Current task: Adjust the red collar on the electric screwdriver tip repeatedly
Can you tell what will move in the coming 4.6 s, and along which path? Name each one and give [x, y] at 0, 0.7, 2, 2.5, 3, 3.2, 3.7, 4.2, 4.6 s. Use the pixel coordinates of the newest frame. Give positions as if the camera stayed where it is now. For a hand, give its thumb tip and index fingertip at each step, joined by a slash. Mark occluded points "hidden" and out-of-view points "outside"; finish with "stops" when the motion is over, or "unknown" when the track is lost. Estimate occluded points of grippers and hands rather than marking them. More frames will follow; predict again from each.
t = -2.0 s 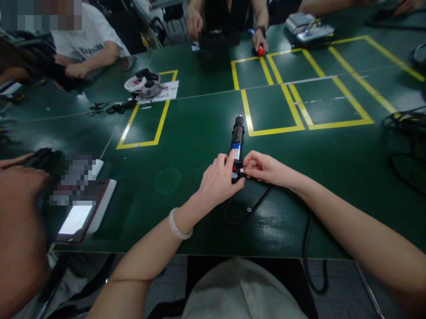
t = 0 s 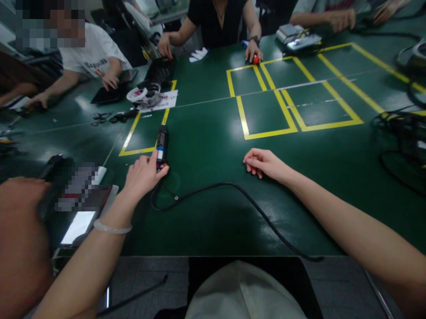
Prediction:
black corded electric screwdriver with blue label and red collar: [161, 149] [127, 145] [221, 149] [233, 149] [232, 149] [232, 149] [233, 149] [233, 149] [216, 151]
left hand: [168, 166]/[157, 153] [142, 157]/[123, 150] [228, 169]/[220, 152] [244, 177]/[233, 152] [243, 177]/[231, 153] [243, 177]/[232, 152] [245, 178]/[233, 153] [242, 175]/[232, 152] [219, 176]/[213, 154]
right hand: [244, 163]/[245, 163] [244, 163]/[245, 164] [242, 168]/[236, 164] [239, 164]/[245, 168] [240, 171]/[240, 169] [239, 174]/[240, 169] [239, 176]/[243, 169] [247, 174]/[242, 165] [248, 163]/[245, 159]

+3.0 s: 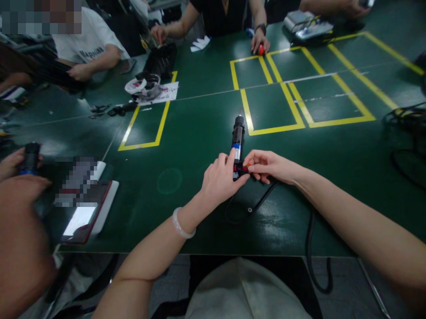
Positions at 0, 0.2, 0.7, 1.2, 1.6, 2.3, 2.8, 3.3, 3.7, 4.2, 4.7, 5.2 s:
black corded electric screwdriver with blue label and red collar: [237, 145] [237, 145] [238, 146] [238, 145] [220, 148] [129, 140] [121, 139] [139, 142] [200, 145] [238, 146] stops
left hand: [248, 175]/[236, 149] [247, 175]/[236, 149] [250, 176]/[237, 149] [247, 173]/[237, 148] [223, 174]/[216, 150] [143, 153]/[126, 147] [138, 149]/[116, 144] [147, 152]/[137, 148] [205, 164]/[197, 149] [243, 173]/[237, 150] [243, 178]/[236, 150] [242, 178]/[236, 151]
right hand: [246, 169]/[245, 166] [244, 172]/[245, 166] [244, 174]/[248, 167] [252, 172]/[247, 163] [254, 160]/[251, 156] [250, 162]/[248, 160] [249, 164]/[247, 162] [248, 164]/[247, 163] [247, 159]/[252, 167] [243, 171]/[244, 171] [246, 166]/[251, 167] [246, 164]/[252, 167]

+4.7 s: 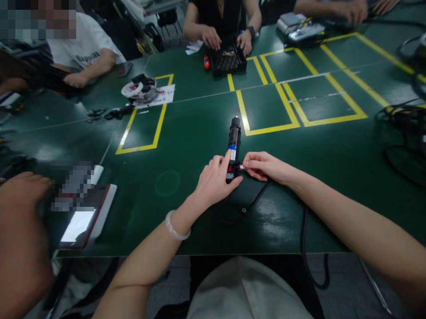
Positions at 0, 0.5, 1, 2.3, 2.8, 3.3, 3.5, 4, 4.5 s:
black corded electric screwdriver with blue label and red collar: [233, 146] [233, 147] [233, 148] [235, 147] [213, 149] [147, 145] [131, 142] [123, 141] [146, 142]
left hand: [240, 177]/[232, 151] [239, 178]/[232, 152] [239, 178]/[233, 152] [247, 175]/[234, 150] [217, 174]/[210, 151] [158, 160]/[146, 147] [145, 155]/[130, 147] [142, 152]/[119, 146] [156, 153]/[144, 146]
right hand: [242, 165]/[247, 167] [242, 163]/[248, 167] [241, 170]/[240, 167] [246, 172]/[252, 178] [246, 161]/[251, 168] [246, 160]/[250, 166] stops

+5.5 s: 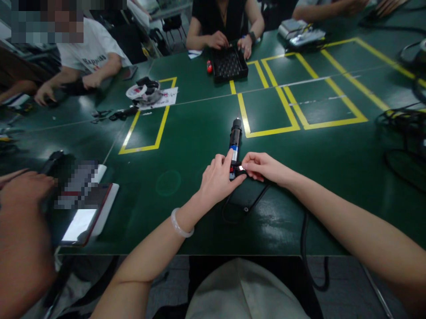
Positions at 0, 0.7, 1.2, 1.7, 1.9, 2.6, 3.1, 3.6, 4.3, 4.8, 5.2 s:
black corded electric screwdriver with blue label and red collar: [234, 147] [233, 147] [233, 148] [234, 147] [234, 147] [231, 148] [174, 145] [137, 139] [147, 141] [210, 147] [236, 148]
left hand: [244, 175]/[233, 149] [242, 176]/[232, 152] [242, 176]/[232, 152] [242, 177]/[233, 151] [243, 177]/[234, 151] [234, 175]/[229, 151] [179, 165]/[170, 147] [147, 154]/[134, 144] [154, 151]/[145, 145] [219, 165]/[210, 149] [245, 174]/[235, 150]
right hand: [240, 167]/[244, 168] [240, 173]/[241, 169] [242, 175]/[241, 167] [242, 175]/[245, 171] [241, 175]/[245, 169] [247, 168]/[245, 162] [248, 160]/[248, 160] [247, 162]/[246, 162] [246, 161]/[246, 160] [242, 165]/[238, 162] [239, 169]/[242, 168]

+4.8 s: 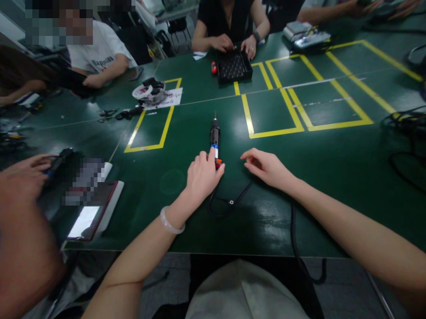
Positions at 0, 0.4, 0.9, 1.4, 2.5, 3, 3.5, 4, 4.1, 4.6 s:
black corded electric screwdriver with blue label and red collar: [214, 146] [240, 148] [239, 147] [238, 148] [240, 147] [218, 148] [160, 141] [145, 136] [144, 136] [157, 141]
left hand: [222, 165]/[214, 149] [248, 174]/[239, 150] [246, 176]/[237, 151] [246, 176]/[237, 151] [246, 174]/[238, 151] [219, 173]/[214, 151] [166, 158]/[157, 143] [152, 151]/[141, 141] [155, 151]/[141, 141] [164, 152]/[155, 145]
right hand: [246, 165]/[242, 162] [243, 169]/[246, 168] [244, 166]/[249, 166] [246, 170]/[249, 170] [248, 169]/[253, 175] [250, 163]/[253, 170] stops

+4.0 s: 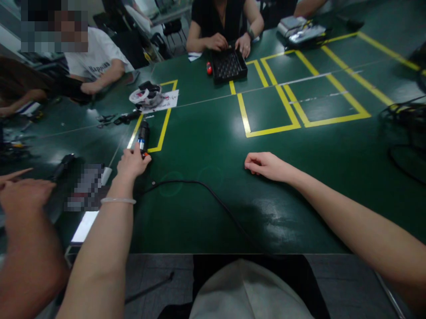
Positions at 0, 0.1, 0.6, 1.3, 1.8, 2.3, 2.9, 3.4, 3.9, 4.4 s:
black corded electric screwdriver with blue label and red collar: [142, 140] [142, 140] [154, 145] [227, 149] [234, 149] [233, 148] [235, 148] [235, 148] [222, 151] [154, 148]
left hand: [150, 154]/[138, 145] [153, 154]/[139, 145] [161, 155]/[153, 148] [233, 170]/[228, 151] [241, 177]/[233, 153] [241, 178]/[234, 154] [241, 178]/[234, 154] [244, 176]/[235, 153] [225, 178]/[219, 154] [163, 163]/[151, 154]
right hand: [246, 166]/[248, 170] [246, 166]/[247, 170] [246, 166]/[247, 170] [240, 170]/[232, 164] [242, 168]/[247, 169] [243, 173]/[244, 168] [241, 175]/[246, 169] [242, 172]/[250, 176] [243, 167]/[246, 169] [244, 166]/[242, 164]

